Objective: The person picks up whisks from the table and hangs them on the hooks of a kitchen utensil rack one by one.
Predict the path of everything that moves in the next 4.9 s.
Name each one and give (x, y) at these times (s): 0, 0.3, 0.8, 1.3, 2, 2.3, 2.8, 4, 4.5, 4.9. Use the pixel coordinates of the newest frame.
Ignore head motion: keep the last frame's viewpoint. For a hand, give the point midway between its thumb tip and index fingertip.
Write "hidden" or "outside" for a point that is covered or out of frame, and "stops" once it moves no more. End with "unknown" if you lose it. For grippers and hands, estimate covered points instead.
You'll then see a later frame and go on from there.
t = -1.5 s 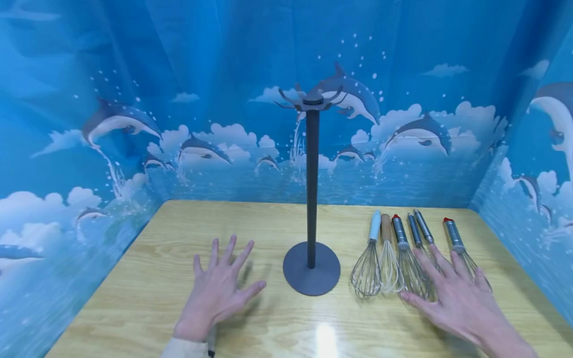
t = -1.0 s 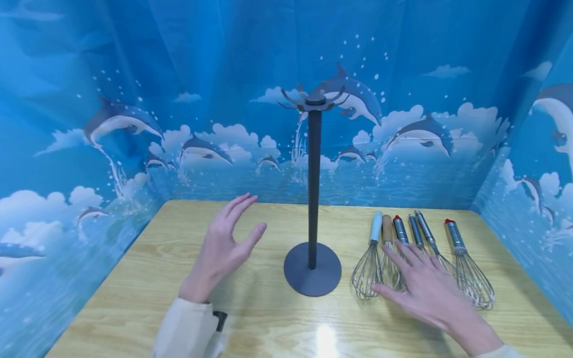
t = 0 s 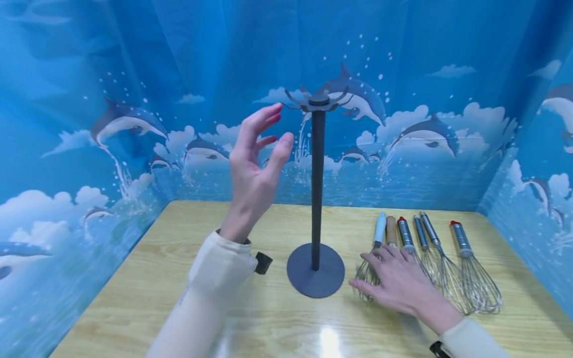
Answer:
whisk with light blue handle: (376, 250) (375, 250) (365, 250) (362, 248) (358, 248) (357, 244) (374, 206) (378, 181) (370, 182) (368, 182)
left hand: (284, 124) (289, 113) (309, 105) (323, 103) stops
right hand: (355, 269) (353, 270) (346, 274) (344, 260) (345, 252) (349, 245) (370, 217) (382, 202) (374, 200) (373, 199)

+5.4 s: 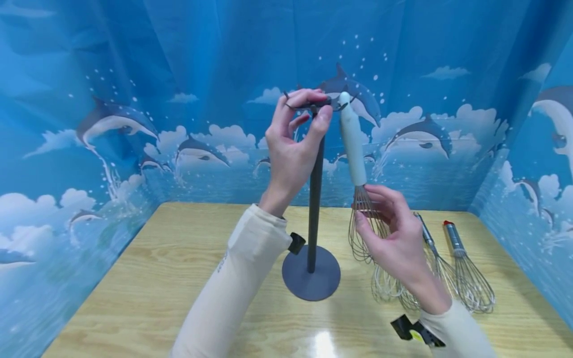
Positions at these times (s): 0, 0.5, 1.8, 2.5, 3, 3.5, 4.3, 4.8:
whisk with light blue handle: (360, 185) (334, 170) stops
whisk with wooden handle: (385, 271) (385, 271) (386, 252) (383, 251) (370, 249) (371, 250) (385, 218) (405, 194)
right hand: (360, 202) (350, 207) (377, 252) (374, 268) (359, 262) (363, 251) (379, 229) (396, 212)

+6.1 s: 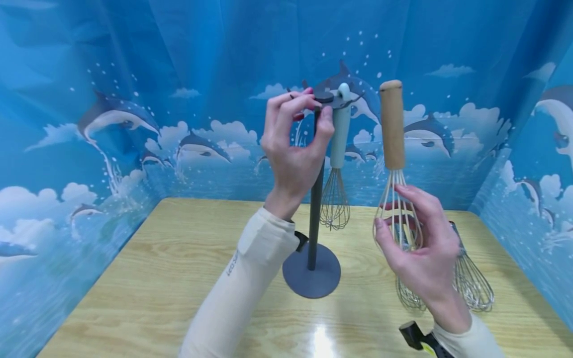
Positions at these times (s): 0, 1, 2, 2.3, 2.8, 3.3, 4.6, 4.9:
whisk with wooden handle: (396, 173) (374, 170) (365, 165) (362, 160) stops
steel whisk with red cap: (408, 281) (408, 281) (408, 281) (408, 281) (408, 281) (408, 281) (386, 257) (385, 256)
left hand: (322, 108) (324, 109) (325, 108) (324, 109) (323, 110) (326, 109) (339, 113) (341, 112)
right hand: (389, 205) (369, 203) (356, 207) (369, 213) (386, 222) (393, 255) (375, 259) (371, 259)

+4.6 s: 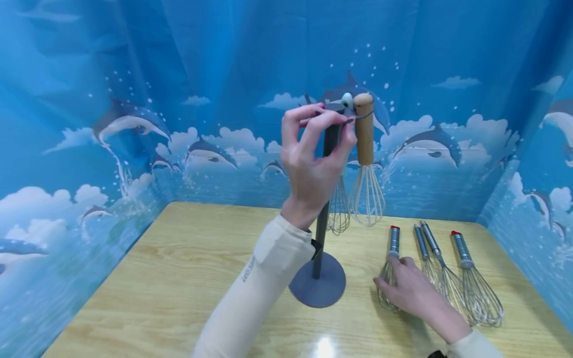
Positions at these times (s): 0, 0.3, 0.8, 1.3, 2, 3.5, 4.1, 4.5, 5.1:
steel whisk with red cap: (392, 265) (391, 264) (393, 262) (394, 263) (393, 262) (417, 219) (421, 210) (417, 205) (408, 200)
left hand: (346, 121) (349, 120) (320, 122) (317, 117) (336, 114) stops
right hand: (381, 267) (377, 267) (380, 267) (378, 267) (382, 267) (415, 226) (421, 219) (421, 218) (412, 215)

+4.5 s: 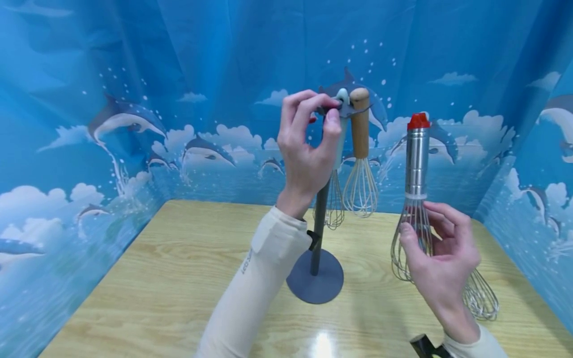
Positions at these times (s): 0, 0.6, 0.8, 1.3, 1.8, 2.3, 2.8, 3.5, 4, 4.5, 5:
steel whisk with red cap: (415, 202) (406, 196) (401, 193) (397, 190) (396, 191) (394, 194) (367, 186) (347, 174) stops
right hand: (418, 215) (409, 212) (405, 211) (399, 207) (395, 206) (392, 206) (365, 205) (373, 223) (412, 228) (427, 245) (419, 261)

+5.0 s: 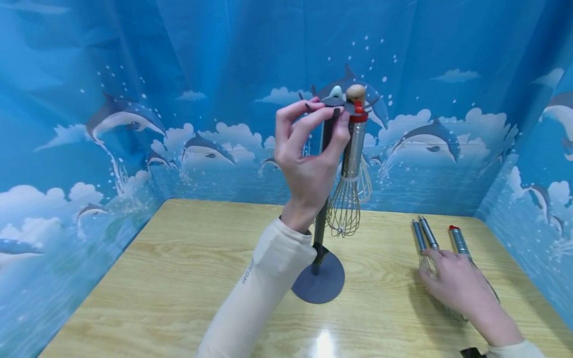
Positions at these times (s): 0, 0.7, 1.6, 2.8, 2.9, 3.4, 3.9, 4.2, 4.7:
small whisk with slim steel handle: (424, 255) (415, 259) (405, 257) (401, 242) (402, 236) (414, 214) (418, 206) (417, 203) (415, 200)
left hand: (340, 114) (347, 115) (328, 113) (335, 110) stops
right hand: (420, 260) (406, 272) (393, 264) (395, 244) (397, 238) (415, 217) (419, 213) (419, 211) (417, 208)

